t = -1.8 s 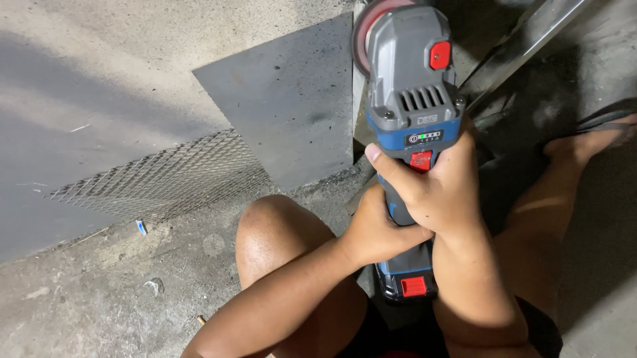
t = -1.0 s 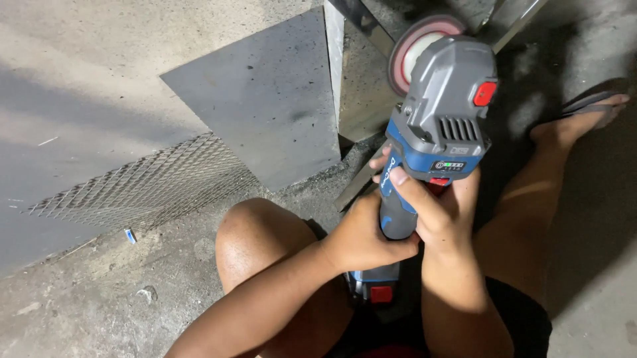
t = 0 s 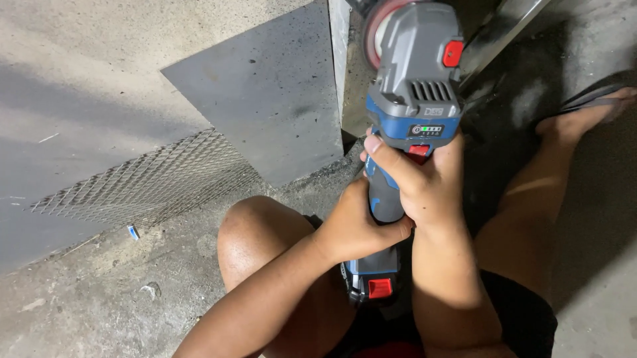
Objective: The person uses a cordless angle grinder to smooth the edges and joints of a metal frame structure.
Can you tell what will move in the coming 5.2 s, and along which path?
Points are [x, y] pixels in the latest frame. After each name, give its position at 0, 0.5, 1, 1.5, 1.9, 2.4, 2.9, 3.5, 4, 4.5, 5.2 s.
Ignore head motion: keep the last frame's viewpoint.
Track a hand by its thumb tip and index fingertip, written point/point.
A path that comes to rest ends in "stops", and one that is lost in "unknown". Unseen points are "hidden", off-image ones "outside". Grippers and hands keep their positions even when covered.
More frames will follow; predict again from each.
blue and gray cordless angle grinder: [406, 142] [397, 137] [397, 143] [388, 139] [401, 146] [434, 162] [422, 154] [420, 154] [417, 155] [408, 153] [406, 150]
left hand: [404, 226]/[396, 192] [400, 221]/[393, 194] [400, 221]/[391, 193] [401, 213]/[391, 189] [412, 221]/[391, 198] [430, 231]/[406, 204] [428, 225]/[400, 195] [416, 218]/[404, 170] [416, 215]/[390, 194] [414, 211]/[386, 193] [416, 208]/[388, 190]
right hand: [374, 147]/[388, 117] [365, 144]/[375, 109] [368, 151]/[380, 115] [354, 141]/[376, 105] [363, 144]/[382, 122] [396, 151]/[418, 137] [387, 144]/[417, 129] [382, 147]/[419, 122] [380, 150]/[412, 127] [382, 152]/[402, 124] [367, 147]/[405, 111]

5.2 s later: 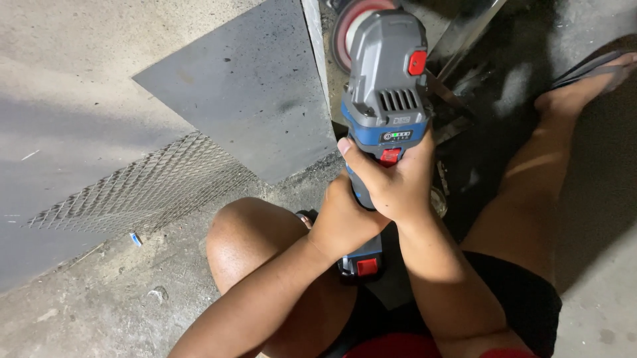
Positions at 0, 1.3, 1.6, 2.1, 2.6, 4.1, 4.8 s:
blue and gray cordless angle grinder: [383, 145] [384, 155] [390, 149] [394, 146] [387, 144] [360, 135] [372, 140]
left hand: [400, 205]/[371, 187] [403, 217]/[374, 200] [402, 216]/[376, 198] [408, 208]/[379, 189] [398, 208]/[376, 186] [370, 201]/[358, 165] [380, 213]/[361, 182]
right hand: [340, 145]/[377, 104] [342, 157]/[375, 125] [353, 146]/[384, 125] [353, 143]/[391, 114] [341, 141]/[383, 103] [318, 130]/[359, 77] [334, 143]/[364, 99]

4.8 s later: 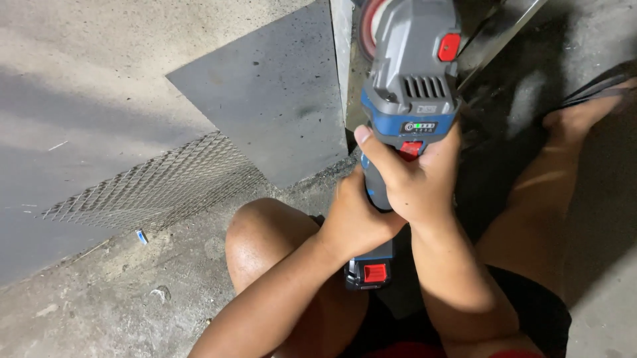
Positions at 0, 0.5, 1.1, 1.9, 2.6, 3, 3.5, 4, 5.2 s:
blue and gray cordless angle grinder: [402, 139] [384, 131] [378, 128] [382, 126] [394, 138] [403, 143] [412, 148] [402, 145] [425, 161]
left hand: [404, 210]/[385, 181] [395, 198]/[377, 165] [391, 195]/[374, 161] [399, 201]/[389, 162] [406, 214]/[393, 185] [410, 219]/[397, 187] [413, 222]/[398, 193] [412, 213]/[397, 180] [432, 223]/[405, 201]
right hand: [369, 139]/[403, 98] [347, 129]/[384, 79] [339, 124]/[382, 71] [340, 128]/[380, 70] [361, 139]/[399, 81] [371, 143]/[403, 95] [385, 146]/[410, 112] [372, 147]/[398, 104] [401, 156]/[421, 139]

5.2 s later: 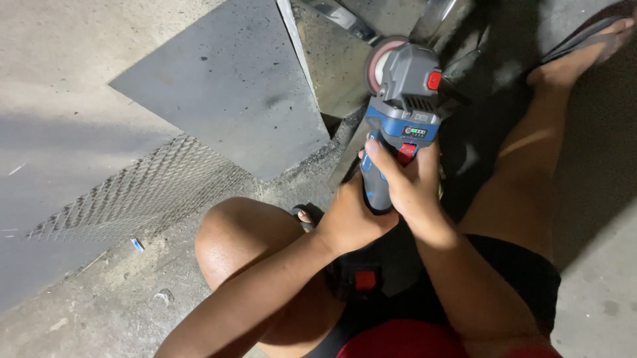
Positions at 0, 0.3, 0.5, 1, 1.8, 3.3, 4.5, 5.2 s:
blue and gray cordless angle grinder: [396, 145] [400, 171] [379, 171] [353, 157] [334, 175] [218, 190] [218, 185] [223, 182]
left hand: [408, 211]/[382, 189] [400, 237]/[378, 210] [381, 236]/[369, 211] [362, 224]/[359, 201] [354, 239]/[352, 211] [318, 244]/[300, 210] [320, 242]/[300, 210] [319, 238]/[303, 205]
right hand: [367, 143]/[390, 122] [439, 174]/[452, 149] [430, 202]/[434, 185] [413, 203]/[423, 189] [430, 170]/[435, 159] [382, 94]/[426, 66] [376, 88]/[423, 57] [353, 91]/[396, 40]

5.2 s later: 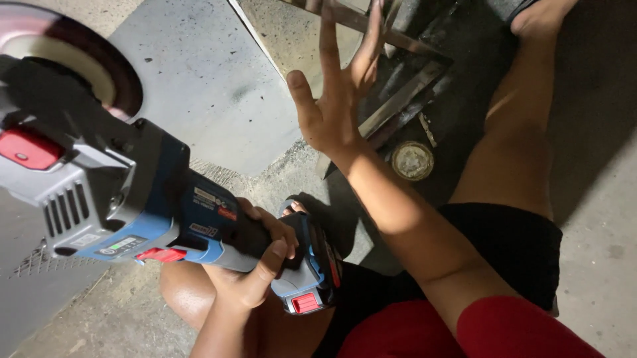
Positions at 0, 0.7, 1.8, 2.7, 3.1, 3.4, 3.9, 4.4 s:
right hand: [295, 78]/[329, 12] [298, 68]/[312, 4] [305, 68]/[330, 5] [304, 80]/[346, 25] [333, 84]/[361, 31] [349, 76]/[394, 43] [340, 82]/[385, 36] [331, 97]/[357, 33]

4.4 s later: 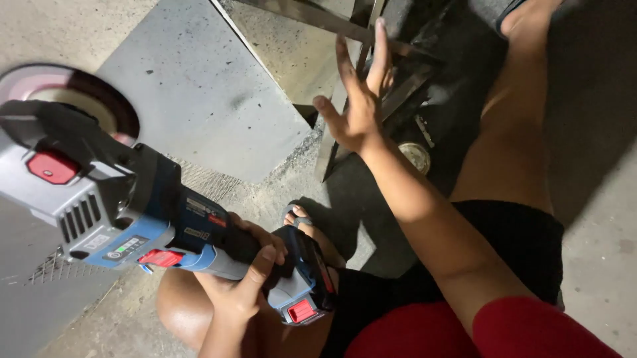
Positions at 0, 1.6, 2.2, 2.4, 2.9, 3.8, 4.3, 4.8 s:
blue and gray cordless angle grinder: [157, 216] [405, 136] [397, 133] [402, 132] [400, 133] [399, 135] [396, 134] [393, 134]
left hand: [269, 254]/[245, 227] [404, 194]/[388, 168] [400, 187]/[385, 163] stops
right hand: [315, 101]/[336, 38] [370, 128]/[430, 107] [367, 133]/[444, 91] [369, 131]/[442, 95] [362, 130]/[437, 98] [364, 129]/[435, 99] [363, 133]/[434, 100] [359, 132]/[431, 98]

